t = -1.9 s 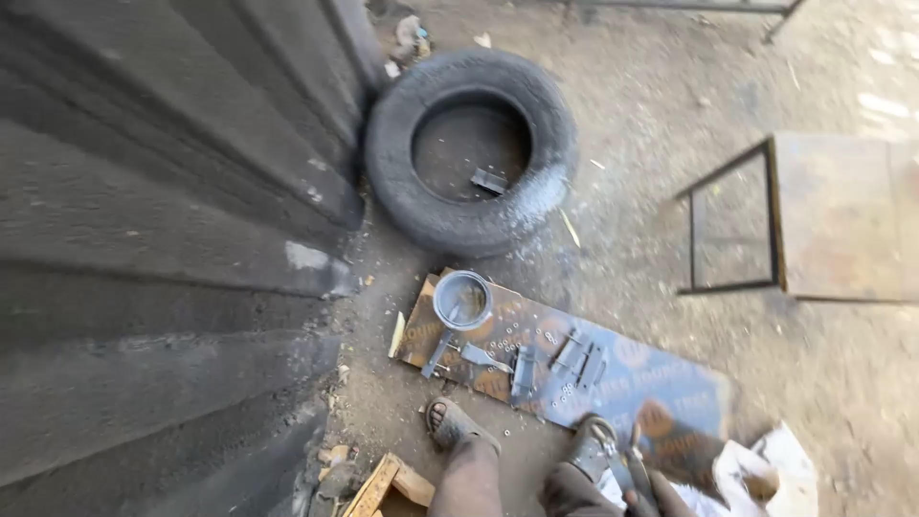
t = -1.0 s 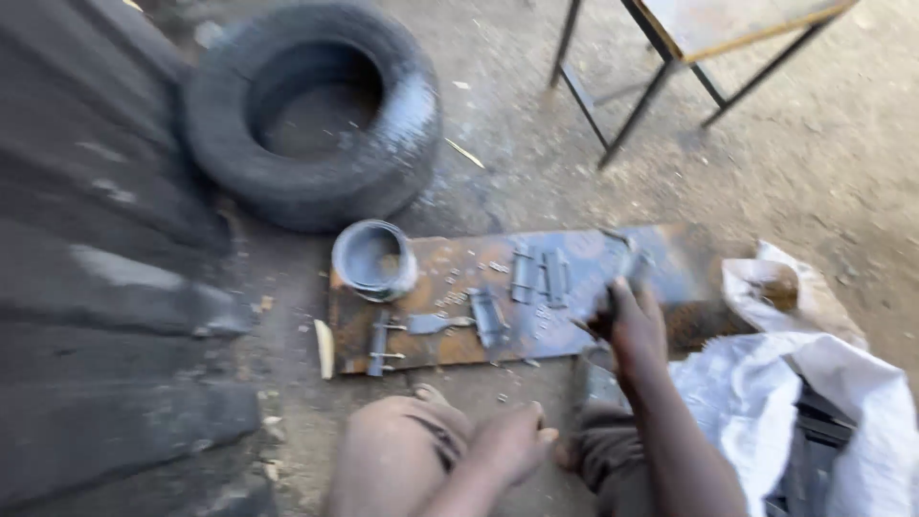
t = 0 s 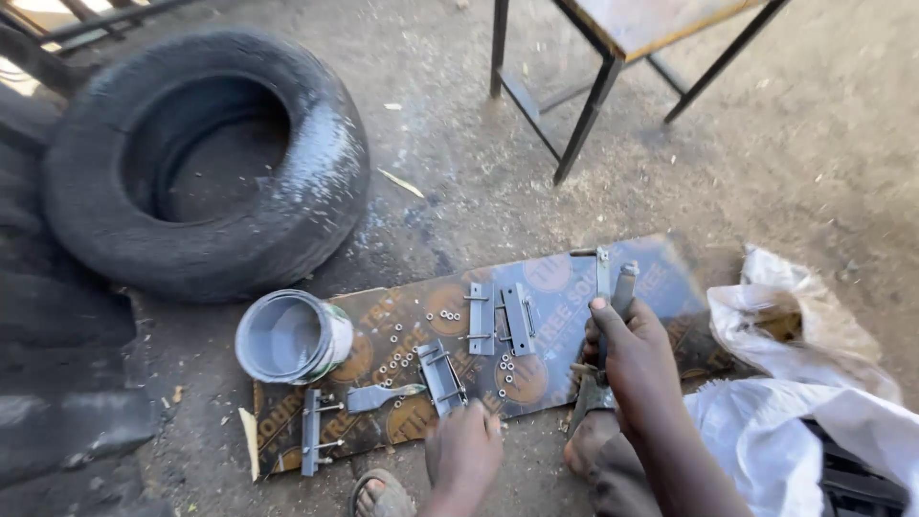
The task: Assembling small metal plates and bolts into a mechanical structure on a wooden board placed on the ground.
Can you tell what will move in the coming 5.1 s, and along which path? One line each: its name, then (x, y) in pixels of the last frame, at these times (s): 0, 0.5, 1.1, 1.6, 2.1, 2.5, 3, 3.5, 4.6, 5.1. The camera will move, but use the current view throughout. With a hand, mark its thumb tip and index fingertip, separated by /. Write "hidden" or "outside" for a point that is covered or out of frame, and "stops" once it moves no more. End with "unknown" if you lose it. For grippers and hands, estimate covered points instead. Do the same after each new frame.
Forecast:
grey angle bracket with bolts (first): (481, 317) (481, 317) (481, 321) (480, 302) (452, 320) (460, 307) (462, 309) (485, 322) (453, 307) (464, 308)
flat steel bar with two welded bolts (first): (603, 294) (636, 285) (676, 274) (537, 268) (516, 303) (520, 303) (525, 306) (539, 326) (548, 335) hidden
flat steel bar with two welded bolts (second): (622, 304) (659, 283) (704, 257) (561, 267) (531, 307) (533, 304) (538, 308) (547, 303) (568, 331) (542, 313)
left hand: (492, 414)/(481, 431) (502, 320)/(479, 318) (483, 320)/(477, 322) (457, 305)/(476, 295) (429, 324)/(448, 308) (435, 312)/(458, 296) (437, 316)/(458, 298) (460, 327)/(476, 316) (445, 309)/(451, 306) (454, 307)/(460, 301)

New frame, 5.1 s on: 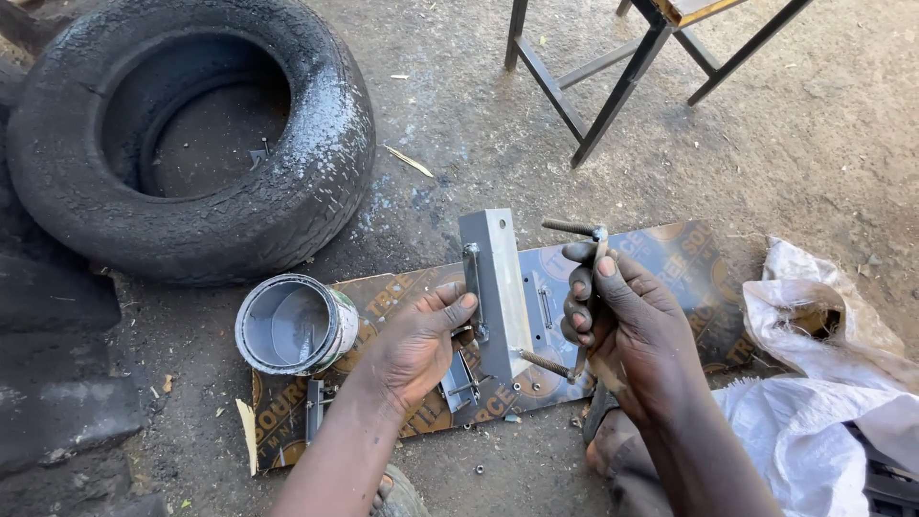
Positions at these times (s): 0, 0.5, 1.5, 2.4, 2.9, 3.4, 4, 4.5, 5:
grey angle bracket with bolts (first): (494, 294) (512, 301) (527, 318) (524, 330) (507, 346) (483, 350) (397, 324) hidden hidden
grey angle bracket with bolts (second): (541, 304) (541, 304) (541, 304) (541, 304) (541, 304) (541, 304) (541, 304) (529, 308) (523, 314)
flat steel bar with two welded bolts (second): (590, 302) (583, 311) (550, 318) (523, 323) (523, 338) (494, 344) (403, 325) hidden hidden
left hand: (485, 293)/(491, 287) (499, 303)/(506, 298) (520, 320)/(530, 315) (508, 329)/(506, 348) (423, 262)/(430, 286) (356, 225)/(377, 232) (521, 284)/(520, 297) (469, 250)/(475, 265) (455, 246)/(467, 264)
right hand: (603, 260)/(569, 250) (588, 269)/(557, 264) (556, 286)/(570, 283) (510, 353)/(521, 303) (515, 359)/(518, 321) (479, 362)/(492, 331) (406, 341)/(416, 318) (537, 308)/(554, 306) (528, 309)/(527, 317)

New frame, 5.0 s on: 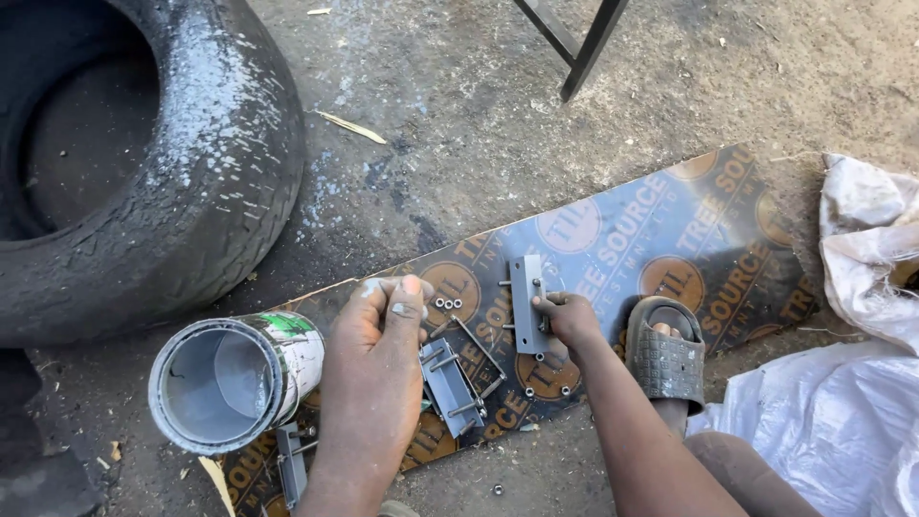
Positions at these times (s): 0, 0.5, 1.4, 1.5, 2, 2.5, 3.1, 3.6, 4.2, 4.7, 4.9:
grey angle bracket with bolts (second): (527, 304) (476, 291) (436, 311) (429, 314) (389, 334) (389, 314) (406, 280) (399, 285) (434, 307) stops
flat steel bar with two welded bolts (first): (480, 349) (480, 349) (480, 349) (480, 349) (480, 349) (487, 329) (624, 379) (521, 300) (502, 333) stops
left hand: (409, 282)/(434, 302) (428, 320)/(427, 319) (396, 377)/(413, 348) (395, 374)/(411, 354) (379, 358)/(369, 347) (367, 330)/(393, 332) (369, 323)/(396, 313) (369, 320)/(402, 308) (400, 349)/(427, 320) (406, 346)/(435, 331) (408, 342)/(435, 342)
right hand: (533, 299)/(532, 308) (507, 305)/(510, 288) (457, 352)/(410, 326) (453, 354)/(403, 323) (513, 307)/(529, 306) (506, 344)/(507, 337) (652, 398)/(608, 354) (538, 356)/(501, 328) (518, 381)/(485, 354) stops

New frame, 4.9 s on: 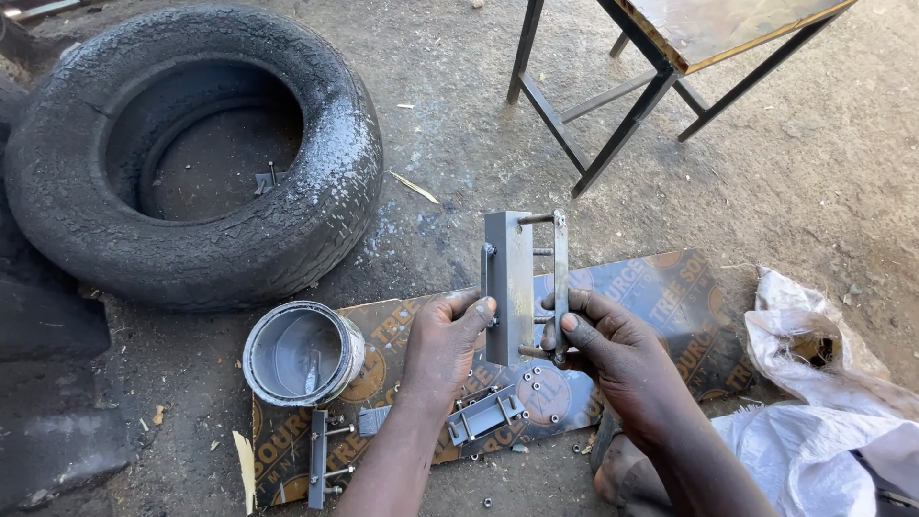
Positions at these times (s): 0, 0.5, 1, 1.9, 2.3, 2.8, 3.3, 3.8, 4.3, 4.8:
grey angle bracket with bolts (second): (508, 287) (509, 288) (517, 289) (530, 305) (406, 280) (441, 293) (435, 291) (461, 302) (488, 320) (468, 304)
flat steel bar with two welded bolts (first): (560, 287) (561, 289) (491, 307) (540, 278) (679, 273) outside (909, 294) (774, 287) (728, 299) (728, 299)
left hand: (492, 303)/(506, 308) (493, 304)/(506, 301) (506, 305)/(509, 299) (512, 317)/(519, 321) (394, 292)/(402, 305) (428, 303)/(430, 309) (427, 298)/(428, 303) (462, 313)/(459, 306) (472, 321)/(478, 332) (457, 316)/(463, 317)
right hand: (563, 317)/(541, 309) (565, 318)/(541, 309) (579, 319)/(556, 301) (636, 285)/(615, 265) (667, 288)/(654, 275) (754, 298)/(730, 277) (733, 298)/(714, 283) (672, 306)/(650, 295) (648, 317)/(628, 312) (635, 335)/(622, 297)

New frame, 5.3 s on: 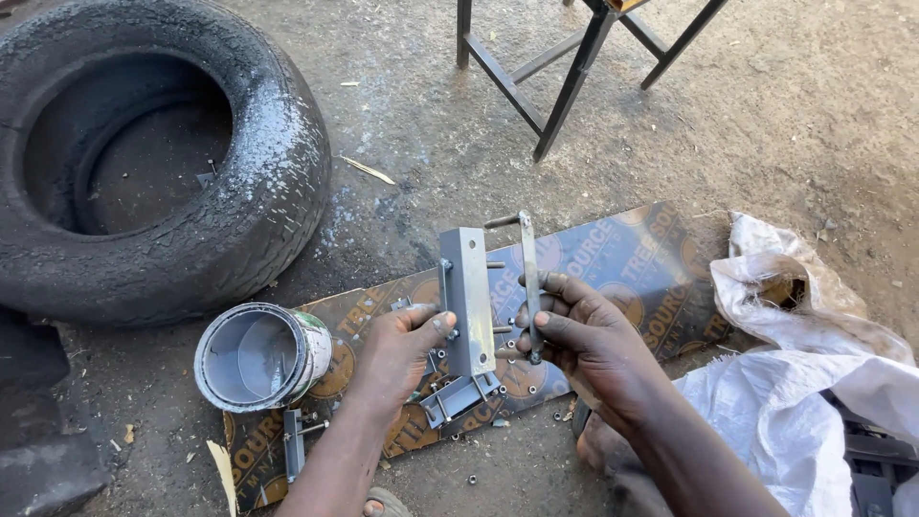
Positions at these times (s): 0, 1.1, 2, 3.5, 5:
grey angle bracket with bolts (first): (412, 336) (412, 336) (412, 336) (412, 336) (391, 329)
grey angle bracket with bolts (second): (467, 302) (471, 299) (433, 361) (498, 324) (481, 316)
flat steel bar with two welded bolts (first): (530, 284) (528, 295) (529, 338) hidden (528, 329)
flat steel bar with two welded bolts (second): (425, 332) (425, 332) (425, 332) (425, 332) (404, 336)
left hand: (457, 314)/(460, 315) (458, 315)/(471, 320) (431, 374)/(421, 375) (268, 247)/(239, 244) (409, 349)/(381, 344)
right hand: (536, 318)/(524, 284) (528, 312)/(522, 302) (536, 343)/(535, 345) (513, 328)/(510, 318) (446, 353)/(442, 356)

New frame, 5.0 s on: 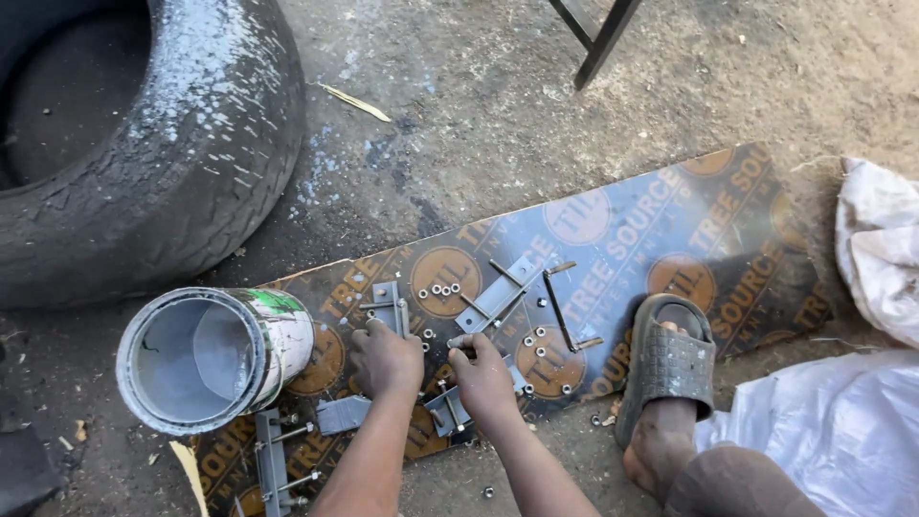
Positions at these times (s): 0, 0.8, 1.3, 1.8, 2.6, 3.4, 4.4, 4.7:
grey angle bracket with bolts (first): (388, 313) (441, 336) (467, 351) (542, 300) hidden (272, 502) outside outside
flat steel bar with two welded bolts (second): (404, 323) (412, 337) (418, 319) (389, 299) outside outside outside outside
left hand: (411, 337)/(377, 329) (411, 339)/(429, 326) (408, 344)/(406, 334) (381, 318)/(390, 289) outside (168, 483)/(190, 450) (223, 506)/(261, 468) (233, 504)/(266, 474)
right hand: (457, 348)/(452, 350) (434, 319)/(452, 317) (482, 336)/(469, 328) (562, 285)/(533, 282) unknown

